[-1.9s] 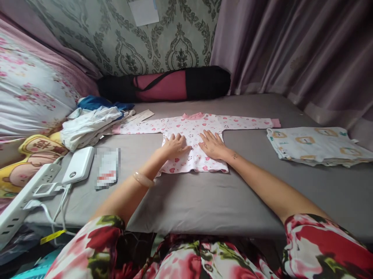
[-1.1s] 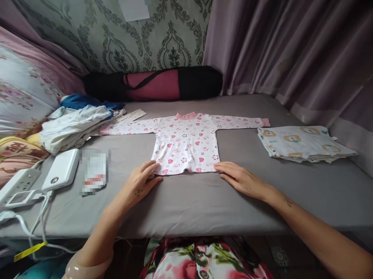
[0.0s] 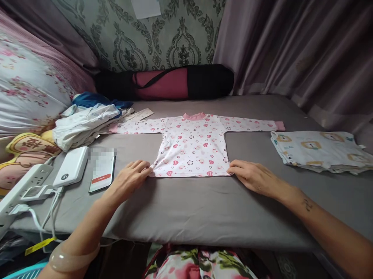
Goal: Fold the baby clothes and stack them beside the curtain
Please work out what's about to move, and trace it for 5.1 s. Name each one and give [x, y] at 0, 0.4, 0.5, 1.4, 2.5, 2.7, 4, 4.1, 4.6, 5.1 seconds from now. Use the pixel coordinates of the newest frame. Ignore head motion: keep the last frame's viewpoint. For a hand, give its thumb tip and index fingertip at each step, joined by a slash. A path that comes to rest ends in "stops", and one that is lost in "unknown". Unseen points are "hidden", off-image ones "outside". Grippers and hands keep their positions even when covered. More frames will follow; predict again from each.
left hand: [146, 174]/[153, 176] [181, 167]/[187, 167] [211, 174]/[212, 174] [236, 177]/[232, 180] [159, 149]/[159, 154] [162, 152]/[159, 157] [157, 161]/[153, 162] [156, 162]/[152, 163] [145, 160]/[147, 161] [153, 148]/[152, 153]
right hand: [237, 173]/[228, 177] [230, 145]/[232, 151] [227, 138]/[230, 144] [212, 131]/[211, 127] [212, 176]/[202, 165] [218, 184]/[208, 179] [162, 144]/[166, 134] [162, 145]/[165, 135] [153, 164]/[158, 150] [144, 201]/[139, 187]

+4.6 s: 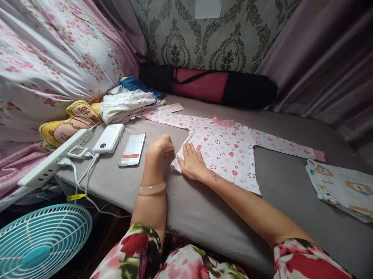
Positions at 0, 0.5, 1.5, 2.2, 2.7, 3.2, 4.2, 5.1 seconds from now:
left hand: [171, 151]/[173, 153] [180, 142]/[178, 146] [208, 150]/[203, 141] unknown
right hand: [178, 157]/[184, 145] [169, 189]/[164, 175] [231, 154]/[237, 145] [229, 132]/[236, 127] [234, 129]/[241, 125] [199, 133]/[195, 127] [205, 123]/[210, 118] [223, 124]/[232, 120]

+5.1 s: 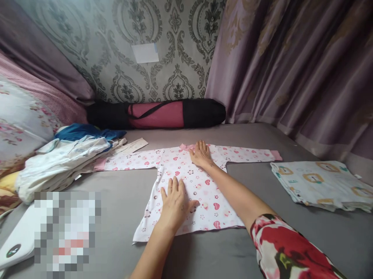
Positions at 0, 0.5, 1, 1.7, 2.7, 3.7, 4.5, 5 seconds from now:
white and pink patterned baby shirt: [191, 186] [191, 186] [191, 186] [191, 186] [191, 186] [191, 184] [210, 187] [200, 186]
left hand: [195, 201]/[181, 181] [195, 201]/[182, 180] [198, 203]/[186, 184] [216, 218]/[209, 192] [213, 217]/[209, 192] [217, 219]/[211, 192] [212, 129]/[212, 138] [197, 143]/[195, 140]
right hand: [191, 149]/[198, 142] [191, 154]/[196, 145] [210, 197]/[207, 178] [212, 169]/[214, 158] [227, 144]/[223, 143] [259, 151]/[261, 151] [222, 133]/[223, 134] [242, 124]/[226, 130]

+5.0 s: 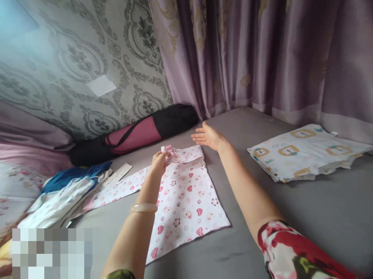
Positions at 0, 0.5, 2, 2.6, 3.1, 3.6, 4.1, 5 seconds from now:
left hand: [171, 153]/[169, 150] [172, 161]/[158, 157] [155, 168]/[157, 165] [153, 171]/[156, 166] [155, 168]/[156, 166] unknown
right hand: [203, 121]/[194, 131] [197, 136]/[195, 139] [181, 158]/[187, 148] [186, 157]/[194, 147] [175, 165]/[176, 156] [176, 165]/[177, 157] [178, 165]/[178, 157] [143, 183]/[148, 171]

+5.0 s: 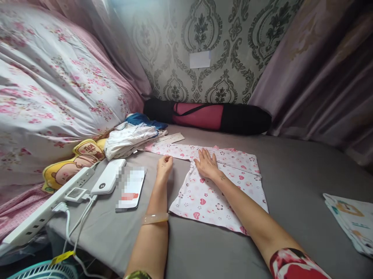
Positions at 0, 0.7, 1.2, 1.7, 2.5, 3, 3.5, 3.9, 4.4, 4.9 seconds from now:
white and pink patterned baby shirt: [220, 184] [220, 184] [226, 184] [229, 187] [226, 185] [221, 186] stops

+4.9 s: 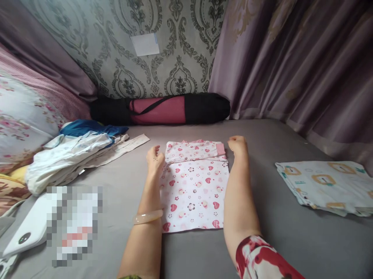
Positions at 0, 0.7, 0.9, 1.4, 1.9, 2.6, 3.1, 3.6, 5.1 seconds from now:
left hand: [162, 154]/[160, 146] [181, 155]/[177, 148] [180, 154]/[176, 148] [178, 155]/[178, 151] [178, 155]/[174, 148] [165, 157]/[167, 150] [155, 152]/[156, 147] [164, 150]/[166, 144] [180, 154]/[178, 148]
right hand: [226, 140]/[225, 139] [206, 142]/[214, 140] [206, 143]/[214, 140] [192, 149]/[194, 139] [183, 152]/[186, 144] [174, 152]/[177, 144] [162, 154]/[165, 145] [174, 150]/[176, 142] [208, 150]/[212, 143]

